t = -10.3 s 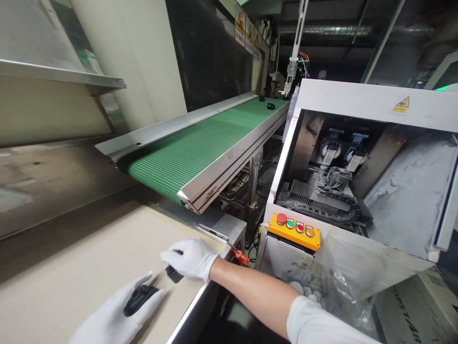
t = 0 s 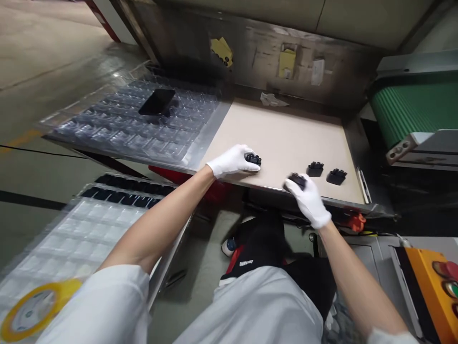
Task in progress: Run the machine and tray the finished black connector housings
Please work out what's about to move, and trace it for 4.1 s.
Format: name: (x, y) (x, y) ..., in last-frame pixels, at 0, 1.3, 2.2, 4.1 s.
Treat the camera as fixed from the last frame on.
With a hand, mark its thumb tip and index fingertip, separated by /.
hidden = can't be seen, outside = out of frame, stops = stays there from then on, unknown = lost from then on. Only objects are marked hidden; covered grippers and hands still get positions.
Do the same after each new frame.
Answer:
black connector housing: (315, 169) (308, 189) hidden hidden
black connector housing: (336, 177) (366, 202) hidden hidden
black connector housing: (297, 182) (260, 152) stops
left hand: (261, 169)/(253, 165) (314, 198)/(309, 187) unknown
right hand: (282, 175)/(285, 179) (344, 203)/(346, 190) unknown

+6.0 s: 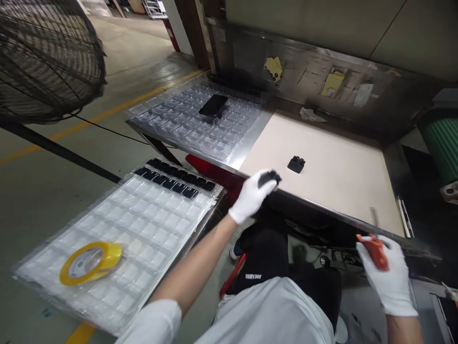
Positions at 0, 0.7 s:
black connector housing: (269, 179) (270, 233)
orange-handled hand tool: (376, 251) (320, 292)
left hand: (276, 184)/(273, 175) (278, 236)/(272, 232)
right hand: (361, 247)/(367, 241) (309, 296)/(320, 312)

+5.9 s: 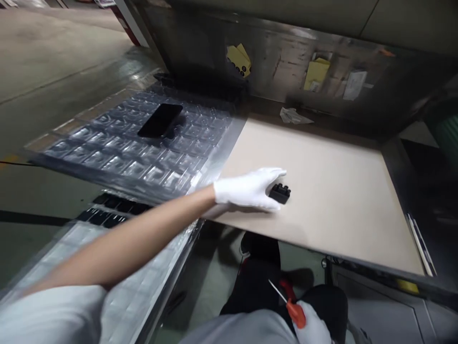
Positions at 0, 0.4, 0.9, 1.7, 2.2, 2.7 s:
black connector housing: (280, 193) (278, 288) (260, 300) (236, 295) (159, 241) (165, 249)
orange-handled hand tool: (294, 312) outside outside outside (344, 322) outside
left hand: (276, 197)/(285, 172) (289, 283)/(278, 260) (267, 300)/(264, 280) (242, 294)/(241, 278) (165, 237)/(167, 235) (204, 265)/(203, 260)
right hand: (294, 319)/(295, 309) outside/(315, 334) outside outside (336, 332)/(338, 313) (452, 336)/outside

